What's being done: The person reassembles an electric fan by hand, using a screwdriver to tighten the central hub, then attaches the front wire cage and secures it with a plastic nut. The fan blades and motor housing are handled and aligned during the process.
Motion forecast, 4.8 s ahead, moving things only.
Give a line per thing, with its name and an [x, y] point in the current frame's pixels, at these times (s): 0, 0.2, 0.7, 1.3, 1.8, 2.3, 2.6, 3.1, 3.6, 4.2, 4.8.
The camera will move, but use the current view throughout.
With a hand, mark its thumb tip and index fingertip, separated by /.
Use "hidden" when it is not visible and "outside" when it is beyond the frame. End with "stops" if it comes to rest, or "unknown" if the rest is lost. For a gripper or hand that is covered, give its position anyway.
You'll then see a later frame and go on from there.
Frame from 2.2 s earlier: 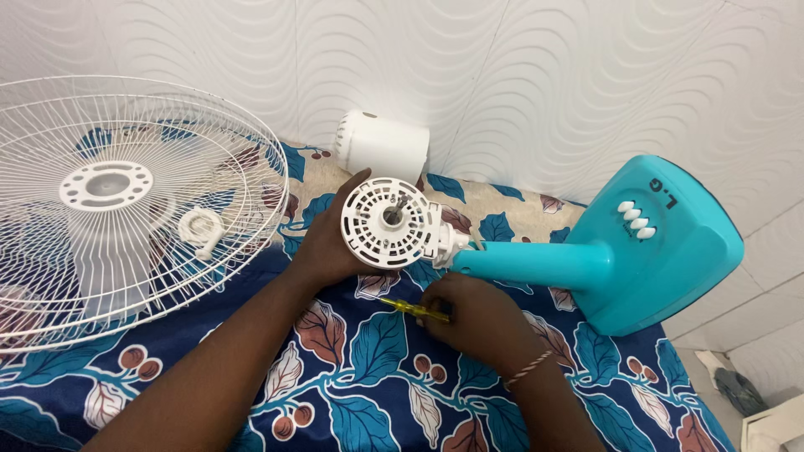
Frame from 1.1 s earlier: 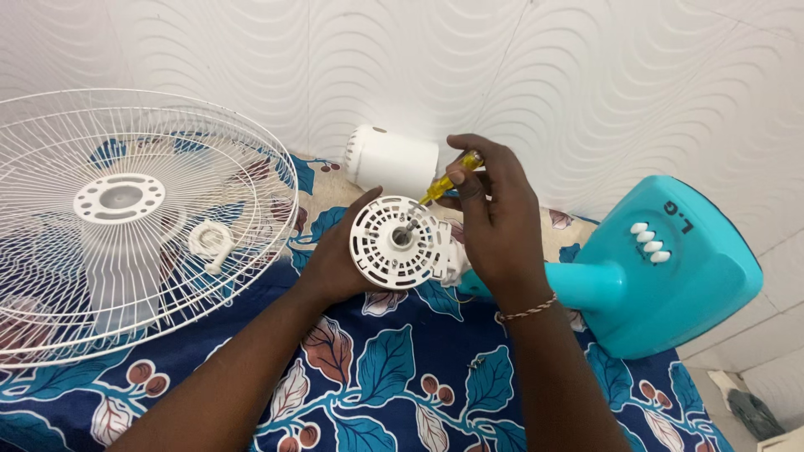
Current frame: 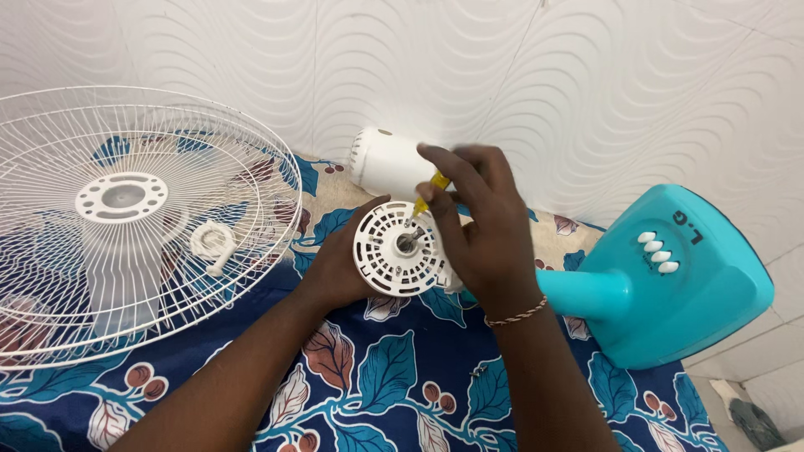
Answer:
yellow-handled screwdriver: [428, 195] [418, 198] [419, 193] [416, 178] [422, 181] [419, 191] [426, 187] [420, 195] [421, 191] [417, 178] [413, 188]
right hand: [421, 185]/[424, 148] [412, 196]/[408, 152] [418, 178]/[415, 152] [407, 187]/[400, 145] [412, 186]/[409, 146] [411, 174]/[404, 142] [427, 174]/[423, 142] [405, 186]/[407, 153] [411, 171]/[408, 134] [405, 176]/[399, 130] [403, 178]/[403, 142]

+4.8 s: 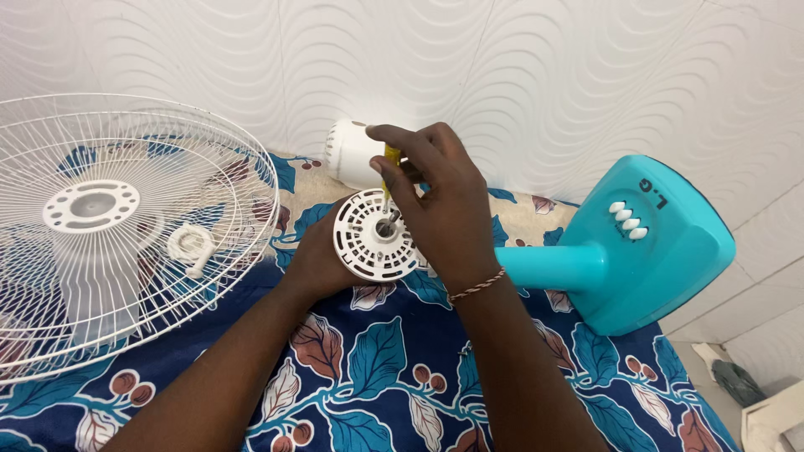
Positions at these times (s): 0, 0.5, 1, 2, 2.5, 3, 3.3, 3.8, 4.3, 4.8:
right hand: [378, 166]/[375, 130] [383, 156]/[388, 125] [394, 157]/[381, 120] [387, 157]/[382, 121] [389, 147]/[382, 115] [385, 157]/[380, 122] [390, 150]/[375, 113] [382, 158]/[384, 133] [400, 143]/[387, 113] [374, 163]/[375, 128]

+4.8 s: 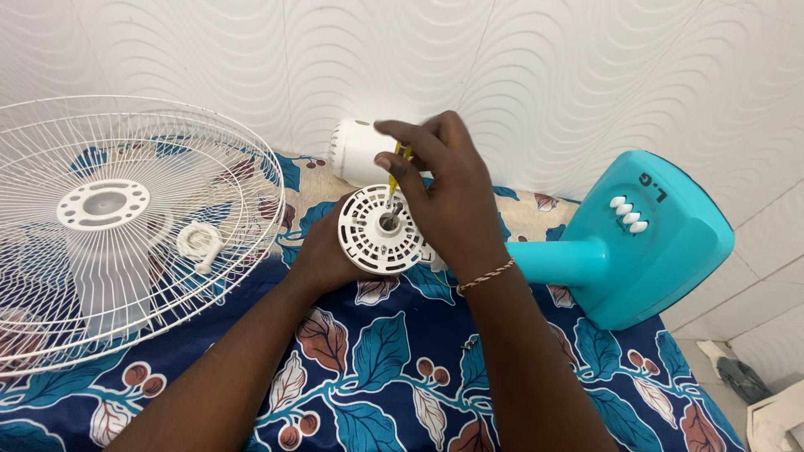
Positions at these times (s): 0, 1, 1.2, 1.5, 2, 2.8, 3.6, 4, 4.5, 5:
right hand: [378, 159]/[379, 125] [396, 152]/[387, 111] [387, 154]/[389, 122] [390, 156]/[391, 120] [403, 147]/[390, 106] [386, 155]/[391, 114] [401, 138]/[404, 123] [397, 152]/[399, 117] [408, 145]/[399, 125] [397, 145]/[404, 130]

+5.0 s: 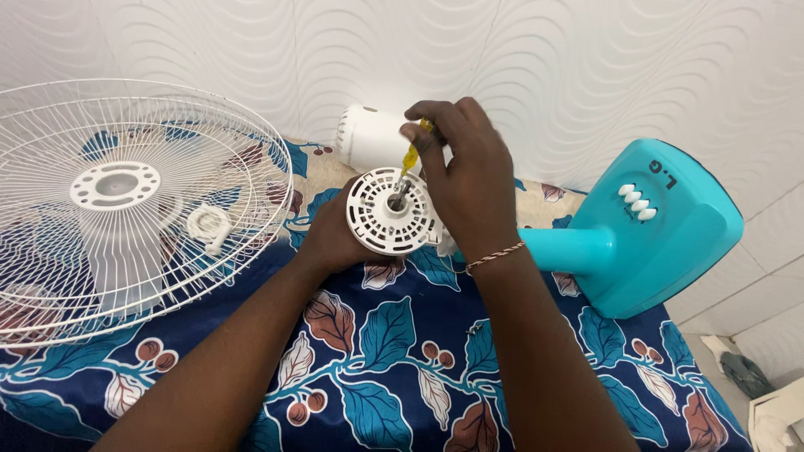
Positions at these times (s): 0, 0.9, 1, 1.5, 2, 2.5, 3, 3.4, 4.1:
yellow-handled screwdriver: [412, 154] [493, 227] [486, 253] [470, 292] stops
small metal screw: hidden [473, 331] [473, 331] [473, 331] [477, 325] [433, 196] [416, 196] stops
right hand: [406, 130]/[413, 116] [519, 204]/[529, 193] [509, 240]/[515, 224] [493, 293]/[503, 267] [484, 325]/[478, 318] [437, 205]/[446, 181] [417, 207]/[418, 182] [414, 210]/[415, 183] [412, 210]/[412, 188]

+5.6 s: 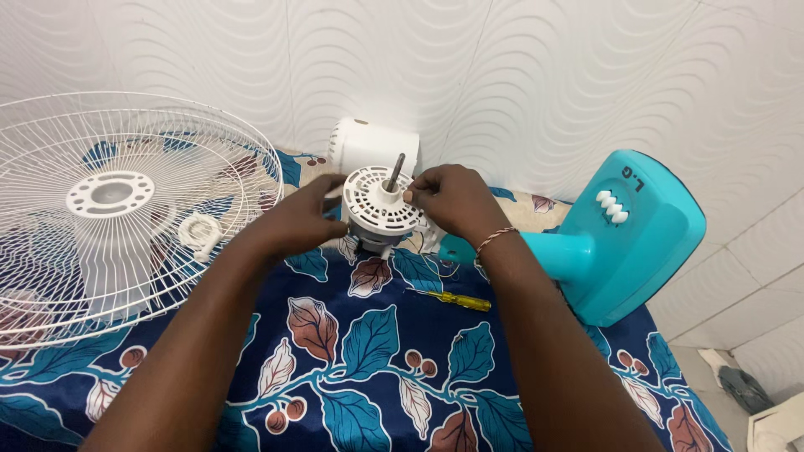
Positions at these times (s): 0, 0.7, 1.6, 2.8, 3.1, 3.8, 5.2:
yellow-handled screwdriver: [456, 299] [456, 299] [456, 299] [453, 156] [440, 144] [432, 147] [418, 157]
left hand: [355, 230]/[352, 173] [399, 204]/[383, 179] stops
right hand: [407, 199]/[414, 193] [401, 198]/[406, 201] [463, 240]/[470, 242] [458, 140]/[462, 114] [436, 133]/[450, 95] [425, 136]/[432, 103] [402, 150]/[406, 109]

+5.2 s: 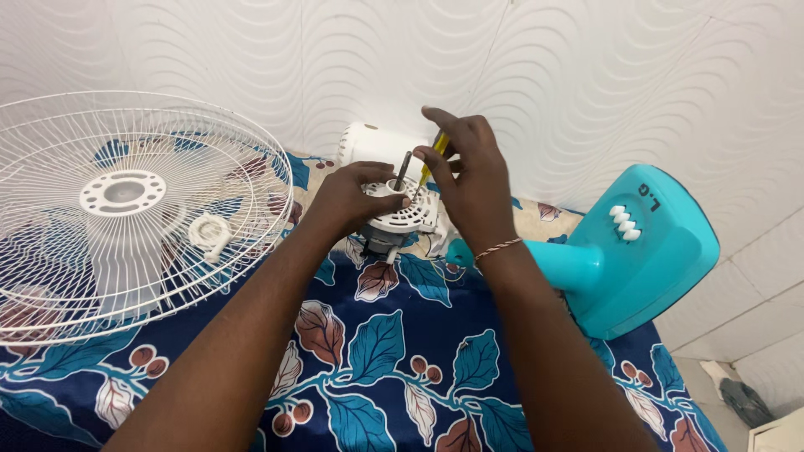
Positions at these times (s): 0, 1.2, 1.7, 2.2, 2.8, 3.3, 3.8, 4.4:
right hand: [420, 151]/[426, 112] [420, 140]/[431, 110] [419, 141]/[431, 93] [434, 145]/[437, 91] [424, 130]/[428, 90] [425, 141]/[431, 95] [415, 139]/[419, 110] [410, 133]/[427, 104]

